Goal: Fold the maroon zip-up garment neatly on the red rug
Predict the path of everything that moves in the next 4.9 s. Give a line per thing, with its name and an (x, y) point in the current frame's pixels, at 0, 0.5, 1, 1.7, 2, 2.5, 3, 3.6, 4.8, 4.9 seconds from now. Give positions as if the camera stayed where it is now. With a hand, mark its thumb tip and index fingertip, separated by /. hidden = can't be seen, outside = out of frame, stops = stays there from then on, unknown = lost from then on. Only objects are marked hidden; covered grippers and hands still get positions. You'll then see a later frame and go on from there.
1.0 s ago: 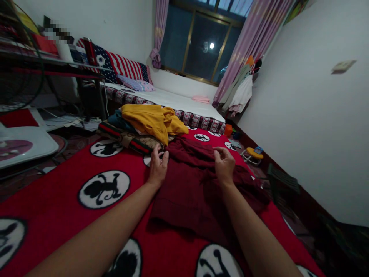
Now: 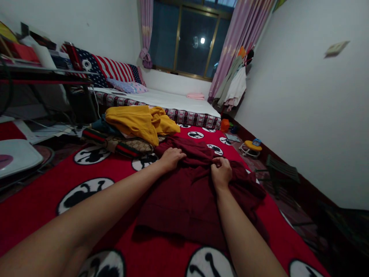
maroon zip-up garment: (196, 185) (197, 185) (198, 189) (197, 194) (195, 192) (197, 190) (198, 189) (200, 186) (197, 184) (197, 183)
left hand: (178, 158)/(186, 157) (186, 176)/(180, 177) (205, 155)/(206, 156) (206, 141)/(206, 140) (208, 145)/(203, 145) (198, 149)/(193, 151) (203, 181)/(202, 177) (198, 186)/(199, 187) (176, 165)/(174, 159) (178, 165)/(176, 159)
right hand: (216, 165)/(213, 161) (219, 161)/(218, 159) (196, 169)/(198, 171) (191, 175)/(190, 172) (201, 166)/(199, 168) (213, 171)/(209, 167) (220, 161)/(221, 165) (219, 160)/(217, 160) (202, 152)/(205, 152) (204, 149)/(206, 149)

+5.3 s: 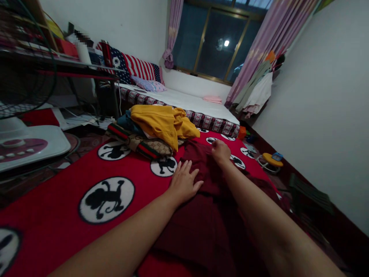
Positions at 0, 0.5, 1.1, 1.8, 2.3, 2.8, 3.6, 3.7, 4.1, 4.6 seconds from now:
maroon zip-up garment: (214, 195) (211, 195) (215, 194) (221, 202) stops
left hand: (203, 182)/(199, 170) (203, 181)/(199, 168) (202, 181)/(199, 168) (208, 198)/(206, 173) (201, 191)/(215, 191) (210, 197)/(212, 196) (192, 169)/(194, 168) (191, 169)/(193, 168) (192, 170)/(197, 167) (200, 174)/(202, 171)
right hand: (215, 148)/(211, 145) (190, 149)/(185, 145) (213, 232)/(194, 225) (239, 209)/(227, 204) (242, 176)/(241, 174) (232, 168)/(231, 166) (235, 166)/(234, 167) (240, 165)/(237, 168) (231, 172)/(230, 163) (244, 167)/(243, 162)

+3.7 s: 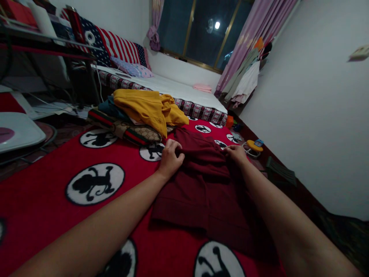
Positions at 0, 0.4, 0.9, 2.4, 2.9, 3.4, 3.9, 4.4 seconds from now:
left hand: (180, 153)/(181, 152) (180, 153)/(185, 150) (188, 157)/(190, 154) (196, 180)/(203, 180) (203, 183)/(204, 181) (203, 184)/(204, 181) (204, 177)/(202, 172) (195, 163)/(190, 161)
right hand: (224, 149)/(222, 151) (217, 155)/(216, 147) (228, 150)/(227, 146) (224, 151)/(224, 150) (218, 149)/(217, 146) (217, 154)/(216, 152) (220, 144)/(220, 144) (198, 144)/(198, 138)

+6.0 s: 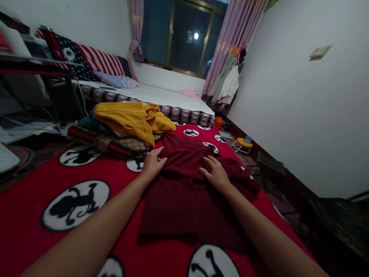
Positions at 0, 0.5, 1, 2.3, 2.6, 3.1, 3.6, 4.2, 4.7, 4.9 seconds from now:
left hand: (165, 158)/(165, 147) (140, 138)/(138, 137) (118, 130)/(112, 128) (160, 173)/(166, 175) (162, 165)/(164, 166) (176, 175)/(178, 164) (179, 177)/(179, 164) (178, 176)/(179, 163) (172, 163)/(167, 147) (156, 154)/(146, 139)
right hand: (201, 168)/(202, 159) (208, 164)/(207, 159) (181, 176)/(178, 165) (204, 161)/(202, 159) (197, 162)/(198, 157) (185, 155)/(184, 148) (173, 149)/(172, 143) (226, 177)/(229, 167) unknown

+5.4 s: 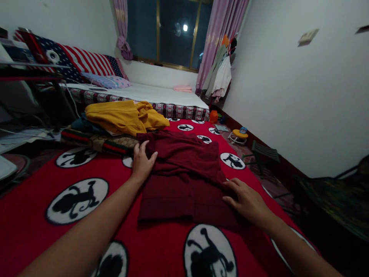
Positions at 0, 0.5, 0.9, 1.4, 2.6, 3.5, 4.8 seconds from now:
maroon zip-up garment: (186, 174) (187, 170) (184, 171) (182, 172) (179, 175) (180, 169) (178, 169)
left hand: (156, 152)/(150, 141) (127, 124)/(129, 117) (103, 142)/(105, 140) (166, 147)/(164, 142) (153, 152)/(155, 150) (156, 157)/(162, 160) (186, 189)/(194, 187)
right hand: (224, 195)/(222, 185) (224, 192)/(225, 183) (229, 197)/(225, 186) (222, 170)/(223, 177) (199, 149)/(198, 140) (212, 173)/(212, 175) (189, 142)/(189, 141)

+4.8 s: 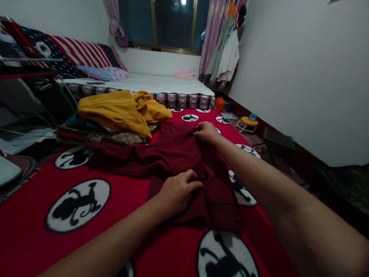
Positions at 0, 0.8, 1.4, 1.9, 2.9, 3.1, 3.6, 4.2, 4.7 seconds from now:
maroon zip-up garment: (184, 165) (183, 169) (182, 165) (183, 163) (183, 164) (181, 164) (177, 167) stops
left hand: (195, 188)/(204, 186) (178, 164)/(181, 161) (160, 162)/(168, 152) (162, 158)/(165, 153) (156, 153)/(160, 153) (148, 152)/(150, 153) (158, 184)/(155, 188) (164, 156)/(170, 155) (186, 175)/(196, 173)
right hand: (195, 134)/(195, 133) (214, 217)/(216, 186) (218, 187)/(206, 179) (174, 206)/(175, 199) (166, 195)/(165, 195) (157, 199)/(158, 199) (198, 187)/(193, 176) (213, 200)/(206, 189) (211, 193)/(209, 194)

